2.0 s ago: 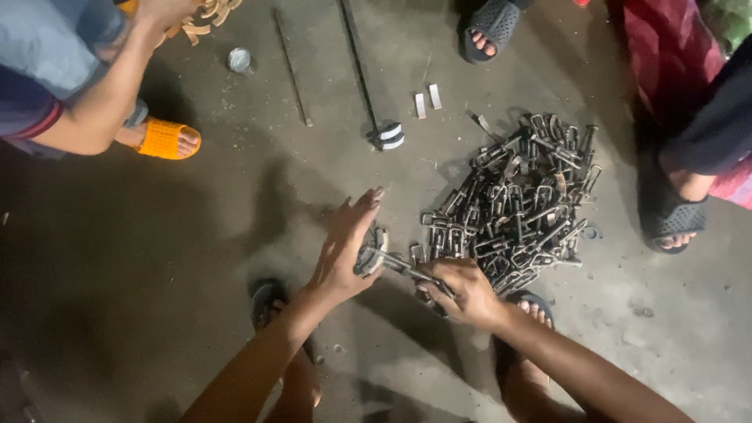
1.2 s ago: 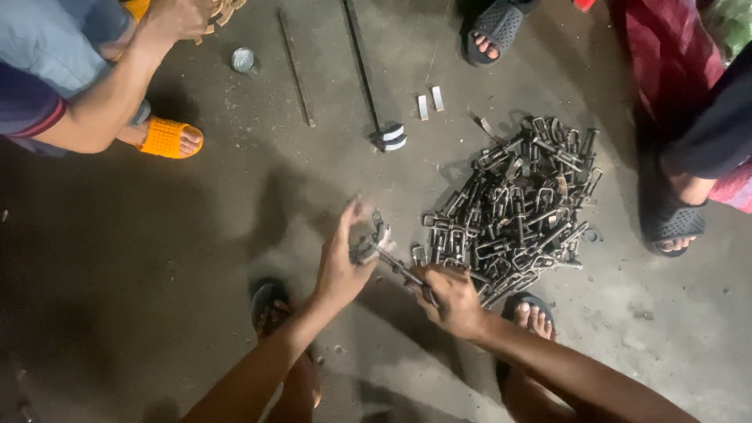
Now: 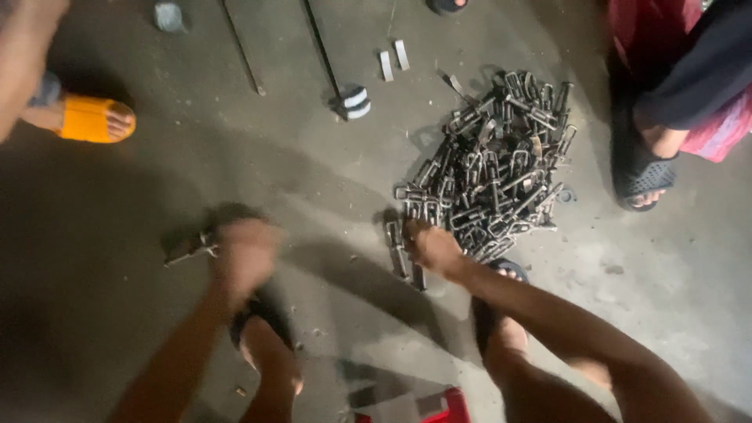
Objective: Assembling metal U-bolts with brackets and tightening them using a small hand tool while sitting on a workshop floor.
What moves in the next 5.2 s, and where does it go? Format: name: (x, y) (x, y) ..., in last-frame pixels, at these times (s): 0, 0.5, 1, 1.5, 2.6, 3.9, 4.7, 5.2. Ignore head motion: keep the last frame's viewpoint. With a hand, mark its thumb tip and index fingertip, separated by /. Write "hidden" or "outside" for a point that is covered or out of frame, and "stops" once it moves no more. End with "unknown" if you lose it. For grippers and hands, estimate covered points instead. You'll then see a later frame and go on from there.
U-bolt screw clamp: hidden (367, 237) (338, 260) (319, 253) (317, 198) stops
curved metal brake shoe: (358, 109) (358, 109) (352, 102) (352, 103) (353, 202) (338, 202) stops
white and orange lining strip: (355, 99) (355, 99) (355, 99) (355, 99) (355, 99) (355, 99) (324, 147) (340, 204)
left hand: (264, 239)/(253, 237) (390, 273)/(385, 265) (345, 273)/(343, 272) (324, 252)/(329, 250) (323, 206)/(309, 194) (318, 203)/(306, 191) (321, 212)/(308, 195) (315, 203)/(303, 190)
right hand: (417, 260)/(421, 252) (398, 180)/(402, 177) (336, 128)/(327, 119) (339, 125)/(325, 108) (367, 199)/(367, 205) (321, 147)/(339, 142) (334, 156)/(340, 166) (355, 214)/(352, 217)

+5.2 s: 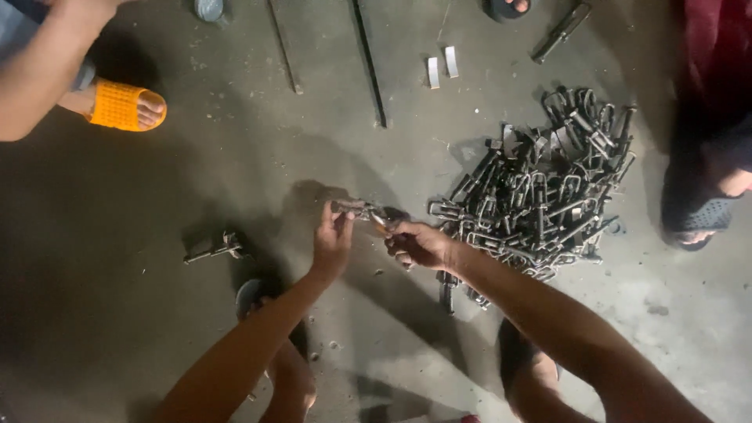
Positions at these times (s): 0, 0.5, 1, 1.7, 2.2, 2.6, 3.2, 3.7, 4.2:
U-bolt screw clamp: (350, 208) (347, 206) (350, 204) (353, 200) (351, 196) (356, 195) (360, 193) (364, 197) (372, 202)
curved metal backing plate: hidden hidden hidden (523, 217) (413, 236) (397, 219) (388, 205) (385, 198) hidden
left hand: (350, 215)/(337, 200) (348, 215)/(338, 199) (359, 212)/(336, 195) (357, 207)/(343, 192) (355, 204)/(339, 186) (357, 201)/(341, 187) (355, 197)/(347, 185) (363, 200)/(377, 176) (376, 205)/(351, 185)
right hand: (392, 231)/(387, 234) (383, 221)/(376, 231) (493, 196)/(499, 191) (530, 219)/(528, 206) (425, 247)/(428, 243) (393, 228)/(399, 222) (378, 219)/(383, 212) (377, 207)/(382, 191) (378, 203)/(378, 193)

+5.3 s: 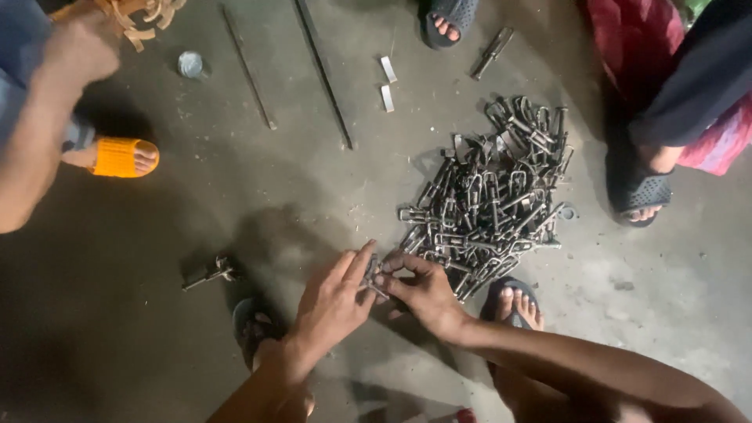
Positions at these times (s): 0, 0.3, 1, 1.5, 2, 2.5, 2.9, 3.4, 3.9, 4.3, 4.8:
curved metal brake shoe: (371, 270) (373, 274) (374, 275) (370, 273) (366, 274) (353, 269) (351, 268) (350, 267) (350, 270) (363, 271) (362, 269)
right hand: (380, 281)/(378, 273) (375, 277)/(382, 273) (379, 279)/(382, 272) (381, 279)/(386, 272) (382, 279)/(386, 271) (387, 300)/(391, 285) (394, 295)/(396, 291) (390, 299)/(392, 292) (397, 289)/(393, 308) (379, 301)/(379, 286) (397, 303)/(398, 313)

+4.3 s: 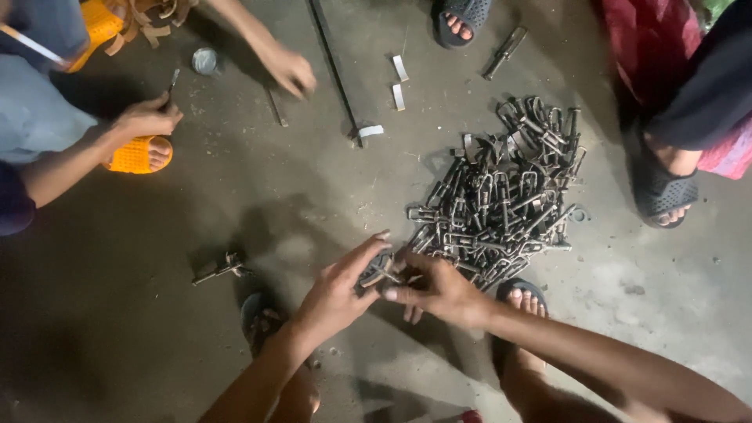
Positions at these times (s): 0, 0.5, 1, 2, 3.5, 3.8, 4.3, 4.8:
U-bolt screw clamp: (391, 276) (392, 277) (394, 282) (404, 300) (402, 290) (401, 287) (391, 287) (387, 285)
left hand: (384, 284)/(387, 240) (380, 282)/(386, 241) (382, 288)/(389, 243) (374, 300)/(383, 254) (384, 297)/(393, 246) (383, 297)/(391, 249) (373, 290)/(378, 243) (367, 283)/(374, 244)
right hand: (390, 296)/(389, 282) (407, 299)/(408, 309) (404, 304)/(406, 320) (387, 301)/(390, 301) (391, 273)/(393, 282) (392, 275)/(394, 279) (400, 314)/(402, 300) (409, 295)/(406, 319)

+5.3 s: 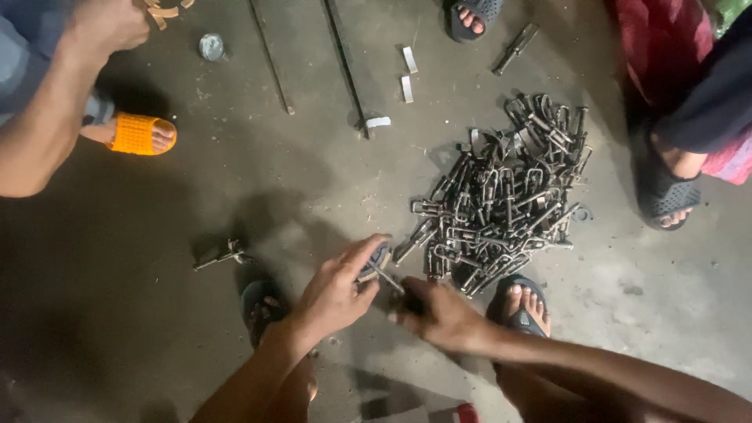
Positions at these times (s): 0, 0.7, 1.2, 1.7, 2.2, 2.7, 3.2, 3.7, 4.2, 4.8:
U-bolt screw clamp: (391, 281) (396, 281) (388, 284) (393, 283) (395, 286) (394, 289) (392, 287) (396, 291) (401, 297) (414, 277)
curved metal brake shoe: (374, 261) (377, 259) (375, 267) (372, 269) (366, 273) (362, 275) (375, 266) (383, 269) (388, 274) (389, 262)
curved metal backing plate: (376, 270) (379, 271) (378, 275) (378, 278) (375, 279) (373, 281) hidden hidden hidden (400, 272)
left hand: (374, 281)/(388, 240) (377, 279)/(396, 237) (378, 285)/(399, 245) (379, 289)/(391, 244) (378, 266)/(382, 237) (384, 269)/(380, 241) (379, 280)/(387, 233) (381, 287)/(392, 245) (382, 295)/(402, 254) (380, 290)/(375, 266)
right hand: (390, 315)/(393, 304) (391, 323)/(398, 324) (400, 317)/(390, 303) (409, 307)/(409, 322) (413, 310)/(398, 295) (404, 311)/(401, 307) (408, 304)/(401, 318) (389, 322)/(408, 330) (393, 332)/(419, 337) (411, 319)/(417, 317)

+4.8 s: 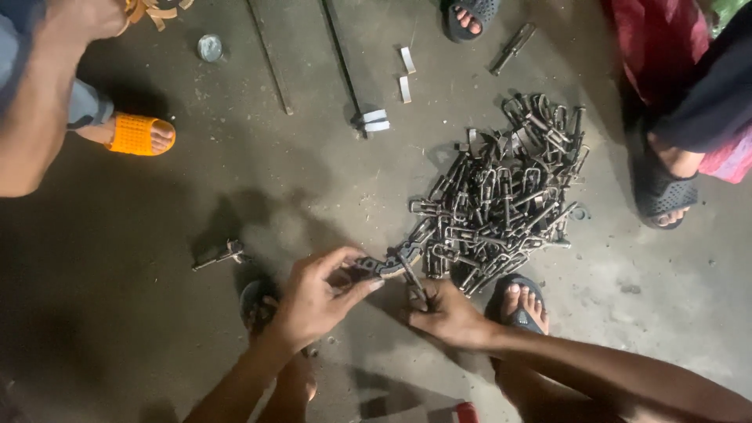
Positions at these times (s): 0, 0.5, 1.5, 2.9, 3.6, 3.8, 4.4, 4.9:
U-bolt screw clamp: (411, 276) (408, 277) (407, 270) (354, 273) (345, 249) (344, 252) (365, 252) (377, 269)
curved metal brake shoe: (385, 262) (385, 258) (384, 252) (329, 259) (316, 242) (315, 245) (339, 245) (351, 260)
small metal wrench: hidden hidden hidden hidden hidden hidden (414, 255) (412, 274)
left hand: (377, 289)/(371, 266) (378, 276)/(372, 257) (389, 290)/(371, 230) (349, 276)/(338, 254) (345, 250)/(337, 235) (347, 251)/(340, 238) (368, 258)/(363, 242) (376, 276)/(375, 265)
right hand: (408, 318)/(414, 316) (408, 316)/(421, 312) (401, 313)/(413, 311) (416, 250)/(415, 261) (455, 259)/(448, 241) (468, 242)/(463, 229) (389, 282)/(406, 254) (386, 276)/(398, 260)

